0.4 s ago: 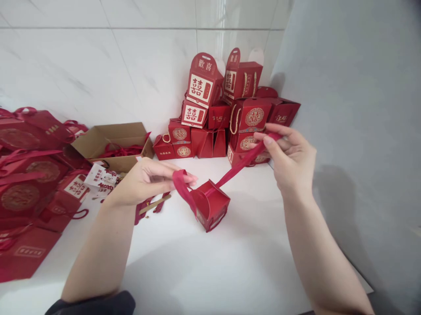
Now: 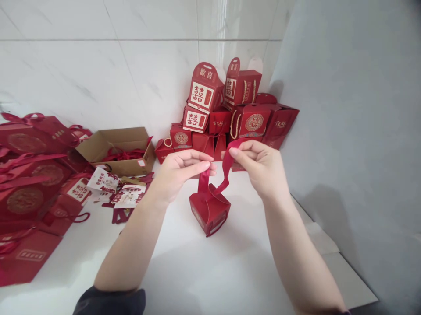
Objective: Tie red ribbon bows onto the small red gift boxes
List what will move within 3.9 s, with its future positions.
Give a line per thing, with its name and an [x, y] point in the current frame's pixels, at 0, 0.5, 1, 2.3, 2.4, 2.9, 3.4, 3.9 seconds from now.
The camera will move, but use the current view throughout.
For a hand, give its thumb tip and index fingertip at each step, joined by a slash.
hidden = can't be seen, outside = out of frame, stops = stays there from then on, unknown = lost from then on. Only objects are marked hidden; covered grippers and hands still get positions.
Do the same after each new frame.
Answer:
red satin ribbon: [214, 179] [219, 161] [218, 168] [220, 167] [222, 162] [217, 159] [220, 158] [215, 192]
left hand: [211, 162]/[211, 157] [225, 173]/[214, 141] [226, 169]/[226, 162] [221, 174]/[221, 169] [214, 186]/[218, 168] [212, 206]/[219, 195] [214, 203]/[218, 200] [216, 204]/[219, 201]
right hand: [234, 148]/[234, 150] [228, 152]/[224, 156] [231, 154]/[229, 161] [227, 156]/[228, 163] [231, 149]/[230, 156] [224, 133]/[223, 146] [229, 133]/[231, 147] [226, 179]/[222, 187]

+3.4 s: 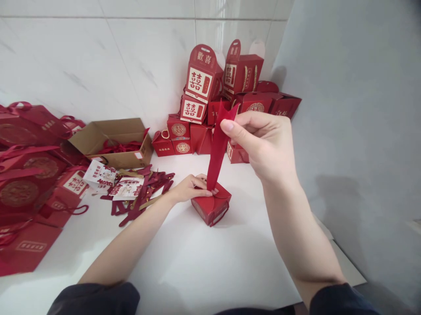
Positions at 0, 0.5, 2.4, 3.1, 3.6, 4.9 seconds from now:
red satin ribbon: [218, 149] [212, 184] [200, 208] [203, 201] [209, 200] [210, 207]
left hand: [212, 195]/[216, 192] [214, 196]/[217, 193] [216, 197]/[204, 200] [212, 200]/[214, 198] [213, 202]/[214, 200] [203, 200]/[208, 200]
right hand: [226, 119]/[228, 136] [224, 171]/[220, 179] [206, 179]/[204, 185] [222, 196]/[224, 197] [216, 193]/[216, 193] [216, 194]/[210, 196]

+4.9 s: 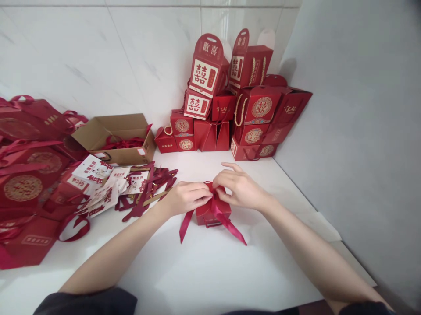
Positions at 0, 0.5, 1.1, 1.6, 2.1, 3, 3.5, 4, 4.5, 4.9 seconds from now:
red satin ribbon: [214, 205] [213, 204] [214, 190] [218, 193] [215, 195] [209, 197] [210, 197] [210, 195] [207, 191] [204, 192]
left hand: [207, 197]/[212, 197] [207, 196]/[211, 197] [208, 197]/[211, 196] [206, 197]/[211, 196] [209, 197]/[210, 191] [197, 200]/[186, 201] [191, 201]/[191, 203] [208, 192]/[209, 193] [210, 196]/[209, 192] [210, 199]/[208, 195]
right hand: [221, 191]/[215, 193] [220, 195]/[211, 190] [238, 166]/[230, 165] [226, 173]/[229, 198] [224, 198]/[231, 202] [223, 197]/[230, 203] [223, 198]/[229, 204] [222, 199]/[228, 203] [227, 191]/[226, 195] [212, 194]/[201, 188]

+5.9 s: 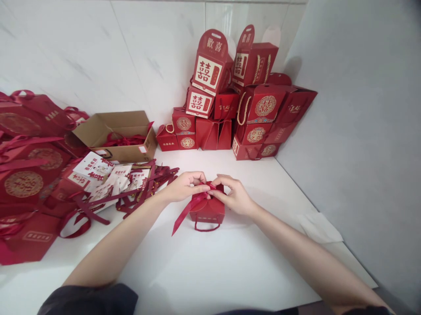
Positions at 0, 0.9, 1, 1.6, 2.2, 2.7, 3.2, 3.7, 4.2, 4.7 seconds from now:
red satin ribbon: [204, 194] [206, 191] [205, 190] [213, 194] [214, 196] [210, 195] [208, 194] stops
left hand: [210, 188]/[204, 189] [208, 195]/[210, 190] [206, 193]/[210, 191] [206, 189]/[211, 191] [204, 194]/[207, 197] [205, 194]/[200, 191] [194, 195]/[189, 198] [191, 200]/[194, 210] [187, 199]/[194, 205] [189, 201]/[196, 203]
right hand: [210, 191]/[211, 192] [216, 193]/[211, 197] [216, 193]/[211, 197] [214, 186]/[208, 186] [213, 196]/[213, 195] [213, 195]/[216, 198] [222, 192]/[225, 193] [218, 188]/[216, 190] [217, 191]/[215, 187] [218, 191]/[220, 188]

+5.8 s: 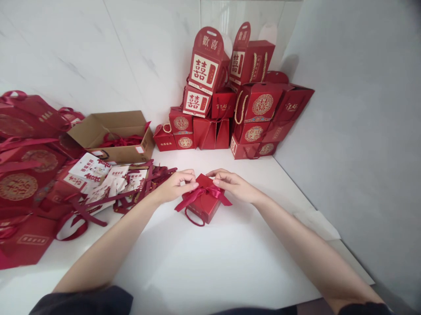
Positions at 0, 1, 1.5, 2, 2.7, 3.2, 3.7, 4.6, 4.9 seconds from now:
left hand: [200, 185]/[189, 192] [201, 205]/[190, 194] [201, 191]/[185, 197] [202, 204]/[189, 197] [201, 190]/[184, 194] [204, 207]/[188, 200] [199, 207]/[182, 194] [201, 192]/[183, 197] [202, 190]/[182, 193]
right hand: [214, 182]/[218, 190] [206, 196]/[214, 194] [211, 192]/[211, 187] [212, 198]/[214, 194] [224, 199]/[234, 208] [211, 184]/[212, 186] [213, 194]/[219, 198] [212, 196]/[217, 194] [217, 205]/[220, 206]

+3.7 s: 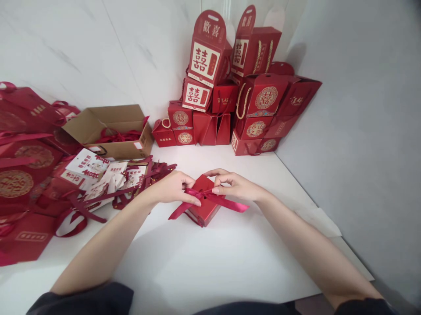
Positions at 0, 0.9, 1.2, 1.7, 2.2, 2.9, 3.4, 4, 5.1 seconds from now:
left hand: [199, 204]/[181, 192] [202, 189]/[183, 194] [202, 187]/[182, 190] [203, 200]/[182, 191] [201, 206]/[181, 203] [208, 206]/[180, 198] [206, 206]/[181, 198] [204, 207]/[180, 194] [199, 211]/[178, 201]
right hand: [213, 192]/[219, 195] [212, 193]/[218, 192] [218, 202]/[221, 203] [234, 223]/[232, 226] [207, 188]/[212, 189] [213, 193]/[220, 197] [229, 202]/[239, 210] [245, 224]/[246, 222] [212, 197]/[215, 199]

